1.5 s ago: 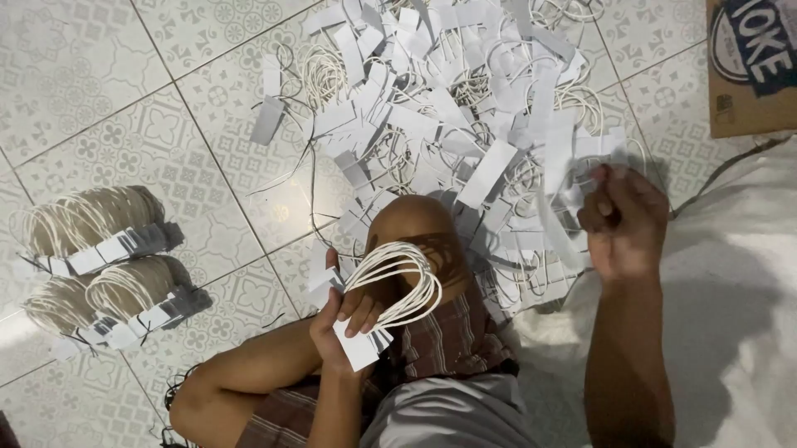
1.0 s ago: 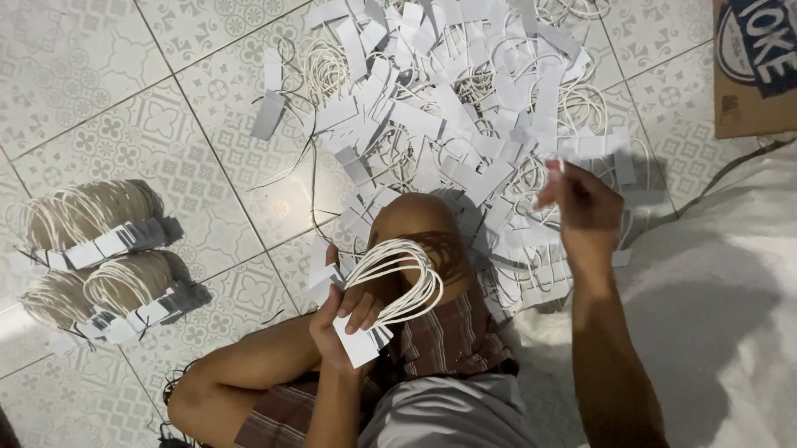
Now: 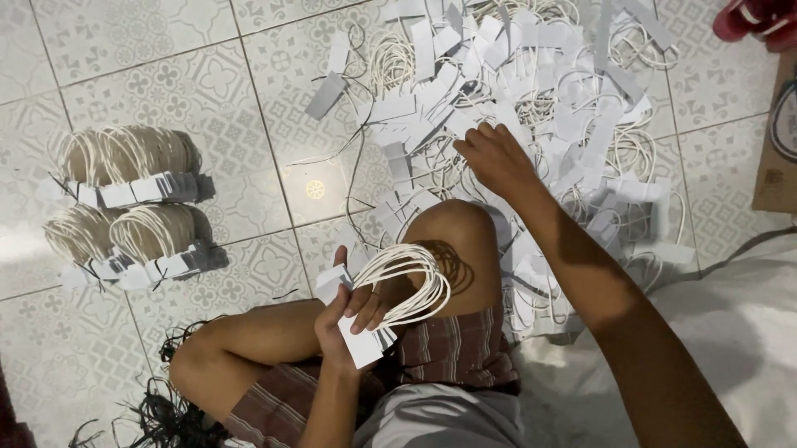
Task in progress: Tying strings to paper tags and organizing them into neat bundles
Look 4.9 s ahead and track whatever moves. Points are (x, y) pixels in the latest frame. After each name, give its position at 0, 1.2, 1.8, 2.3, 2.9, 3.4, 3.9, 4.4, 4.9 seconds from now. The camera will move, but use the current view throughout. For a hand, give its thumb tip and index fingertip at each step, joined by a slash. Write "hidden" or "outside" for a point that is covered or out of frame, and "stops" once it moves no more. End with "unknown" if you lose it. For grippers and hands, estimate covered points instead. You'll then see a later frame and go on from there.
stacked bundle of white paper tags with string loops: (381, 299) (347, 304) (350, 297) (355, 297) (354, 292) (323, 273) (326, 268) (340, 264) (342, 268)
loose bunch of white paper tags with string loops: (473, 131) (461, 134) (471, 66) (484, 147) (481, 157) (450, 108) (441, 164) (464, 132) (524, 73)
left hand: (345, 289)/(342, 249) (310, 298)/(306, 262) (314, 291)/(313, 255) (320, 290)/(318, 255) (320, 287)/(317, 251) (276, 260)/(285, 287) (285, 255)/(293, 280) (296, 253)/(303, 279) (310, 262)/(308, 234)
right hand: (474, 153)/(463, 148) (452, 157)/(460, 138) (503, 69)/(506, 58) (473, 180)/(477, 164) (471, 183)/(477, 175) (485, 87)/(486, 101) (449, 141)/(459, 124) (490, 110)/(492, 98) (546, 48)/(536, 32)

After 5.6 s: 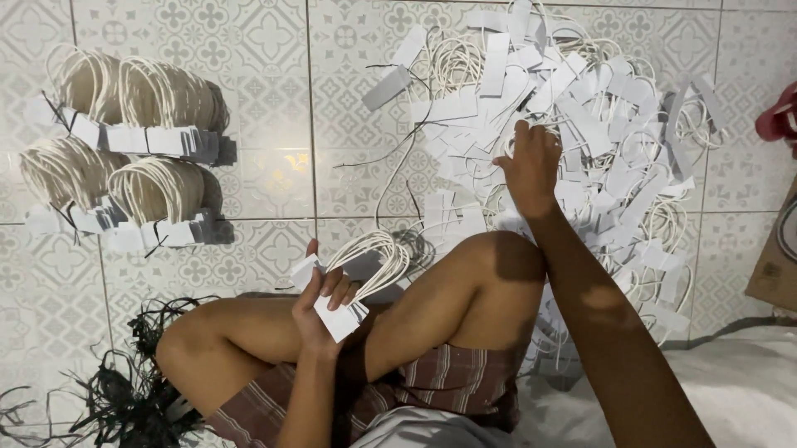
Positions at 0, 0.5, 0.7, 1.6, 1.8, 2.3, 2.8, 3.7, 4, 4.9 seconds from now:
stacked bundle of white paper tags with string loops: (351, 283) (347, 284) (347, 284) (329, 288) (297, 293) (293, 275) (290, 256) (357, 267) (362, 272) (337, 261)
loose bunch of white paper tags with string loops: (523, 139) (524, 133) (520, 156) (403, 256) (394, 228) (391, 214) (385, 224) (392, 216) (404, 218) (403, 220)
single white paper tag with string loop: hidden hidden hidden (298, 338) (283, 314) (308, 288) (313, 279) (290, 254) stops
left hand: (304, 262)/(310, 292) (298, 263)/(306, 295) (301, 262)/(309, 294) (326, 272)/(316, 247) (303, 274)/(284, 256) (311, 262)/(278, 248) (311, 247)/(283, 221) (377, 249)/(364, 237) (397, 274)/(366, 241) (359, 266)/(333, 233)
right hand: (499, 158)/(515, 139) (524, 146)/(532, 119) (557, 146)/(587, 111) (466, 214)/(458, 187) (464, 191)/(460, 164) (445, 191)/(448, 173) (438, 195)/(438, 176) (440, 204)/(444, 188) (440, 194)/(442, 182) (446, 196)/(454, 187)

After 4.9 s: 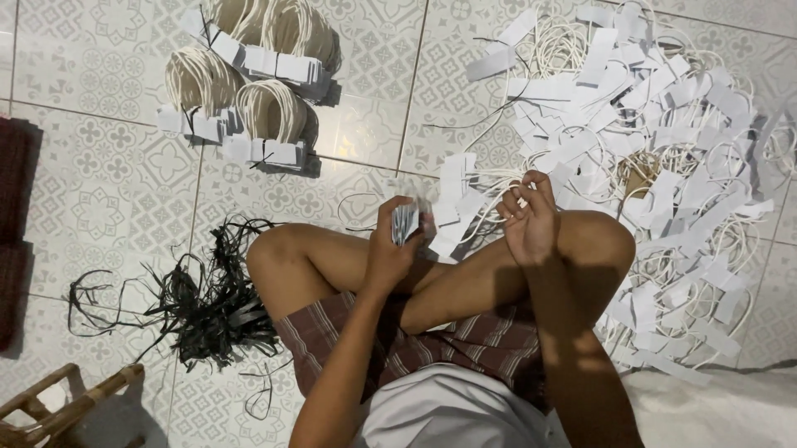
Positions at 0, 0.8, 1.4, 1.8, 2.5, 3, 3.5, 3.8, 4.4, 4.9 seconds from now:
stacked bundle of white paper tags with string loops: (407, 225) (393, 213) (385, 207) (393, 222) (374, 208) (367, 204) (384, 219) (391, 221) stops
loose bunch of white paper tags with string loops: (473, 203) (453, 231) (455, 214) (459, 208) (453, 208) (438, 204) (447, 213) (443, 207) (438, 214) (441, 223)
left hand: (427, 234)/(410, 199) (414, 202)/(401, 183) (417, 209)/(389, 188) (425, 223)/(397, 198) (403, 228)/(386, 214) (398, 205)/(359, 196) (411, 226)/(383, 208) (417, 221)/(391, 200) (413, 218)/(386, 192) (424, 235)/(388, 190)
right hand: (521, 187)/(529, 180) (502, 219)/(511, 209) (502, 208)/(510, 198) (495, 205)/(508, 191) (490, 172)/(468, 189) (468, 182)/(458, 175) (477, 194)/(475, 171) (482, 206)/(473, 184) (474, 243)/(464, 238) (519, 232)/(503, 239)

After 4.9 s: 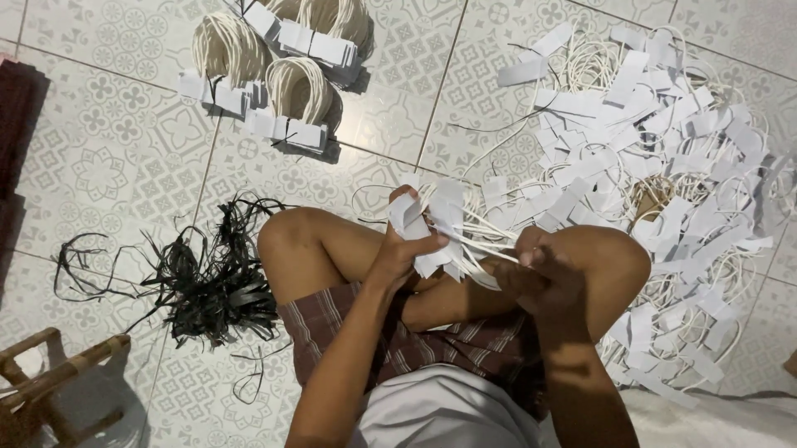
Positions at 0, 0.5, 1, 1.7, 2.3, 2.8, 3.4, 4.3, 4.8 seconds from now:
stacked bundle of white paper tags with string loops: (413, 224) (419, 223) (432, 239) (436, 241) (426, 235) (421, 236) (419, 233) (426, 234) (424, 228)
left hand: (445, 243)/(413, 193) (445, 235)/(427, 201) (457, 253)/(452, 221) (465, 259)/(445, 204) (437, 216)/(424, 179) (424, 208)/(420, 183) (437, 219)/(414, 192) (431, 225)/(427, 188) (386, 190)/(408, 226)
right hand: (546, 254)/(528, 259) (515, 206)/(516, 189) (453, 229)/(477, 186) (461, 237)/(476, 194) (432, 293)/(439, 241) (435, 287)/(438, 253) (433, 276)/(433, 256) (440, 279)/(436, 260) (422, 272)/(421, 255)

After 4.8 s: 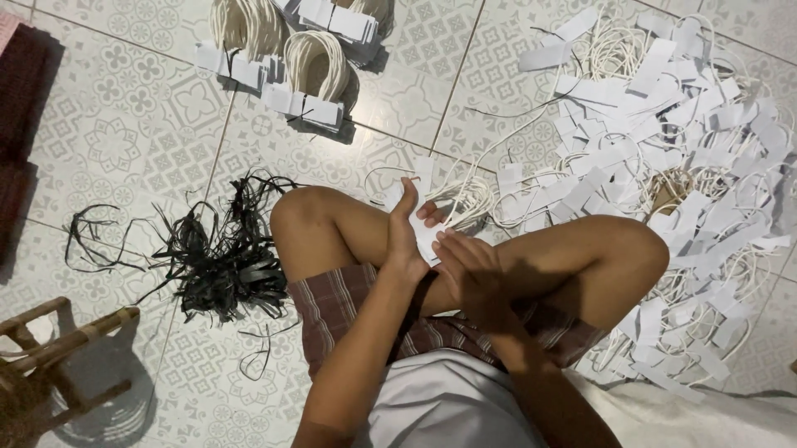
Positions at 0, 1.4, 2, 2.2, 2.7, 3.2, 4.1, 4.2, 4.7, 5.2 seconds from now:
stacked bundle of white paper tags with string loops: (436, 217) (459, 255) (464, 214) (450, 225) (449, 234) (437, 234) (441, 227) (438, 221) (432, 228) (445, 224)
left hand: (398, 177)/(419, 214) (477, 305)/(477, 289) (452, 204)/(457, 161) (488, 191)/(460, 146) (483, 187)/(461, 156) (449, 168)/(443, 145) (450, 170)/(427, 128) (459, 165)/(426, 123) (444, 172)/(424, 134) (462, 192)/(430, 138)
right hand: (432, 261)/(432, 244) (469, 207)/(448, 195) (447, 214)/(463, 213) (418, 238)/(438, 237) (437, 254)/(452, 283) (426, 257)/(431, 292) (447, 233)/(436, 276) (445, 227)/(432, 271) (434, 235)/(432, 281) (446, 223)/(439, 270)

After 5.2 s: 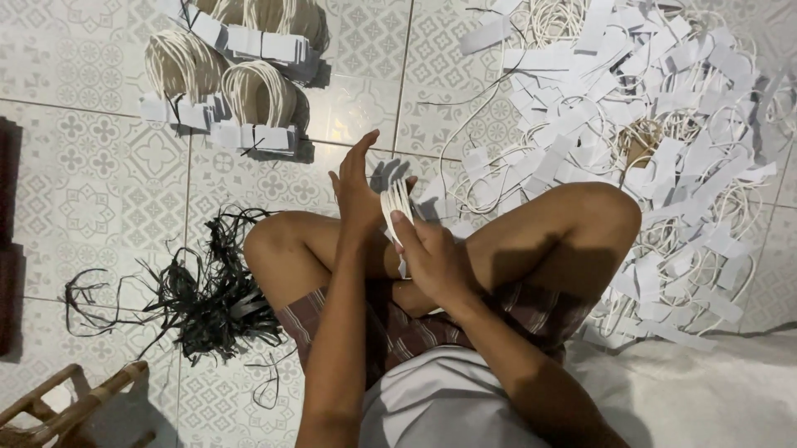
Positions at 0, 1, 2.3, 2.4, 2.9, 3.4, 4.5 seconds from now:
stacked bundle of white paper tags with string loops: (400, 217) (426, 223) (437, 230) (436, 234) (417, 211) (412, 214) (408, 224)
left hand: (419, 179)/(375, 133) (450, 178)/(419, 139) (406, 254)/(419, 220) (411, 263)/(413, 178) (387, 202)/(390, 197) (369, 200)/(391, 211) (392, 209)/(382, 191)
right hand: (399, 216)/(404, 263) (434, 233)/(429, 278) (506, 205)/(504, 241) (505, 213)/(504, 237) (439, 240)/(468, 198) (410, 268)/(409, 263) (632, 141)/(635, 141)

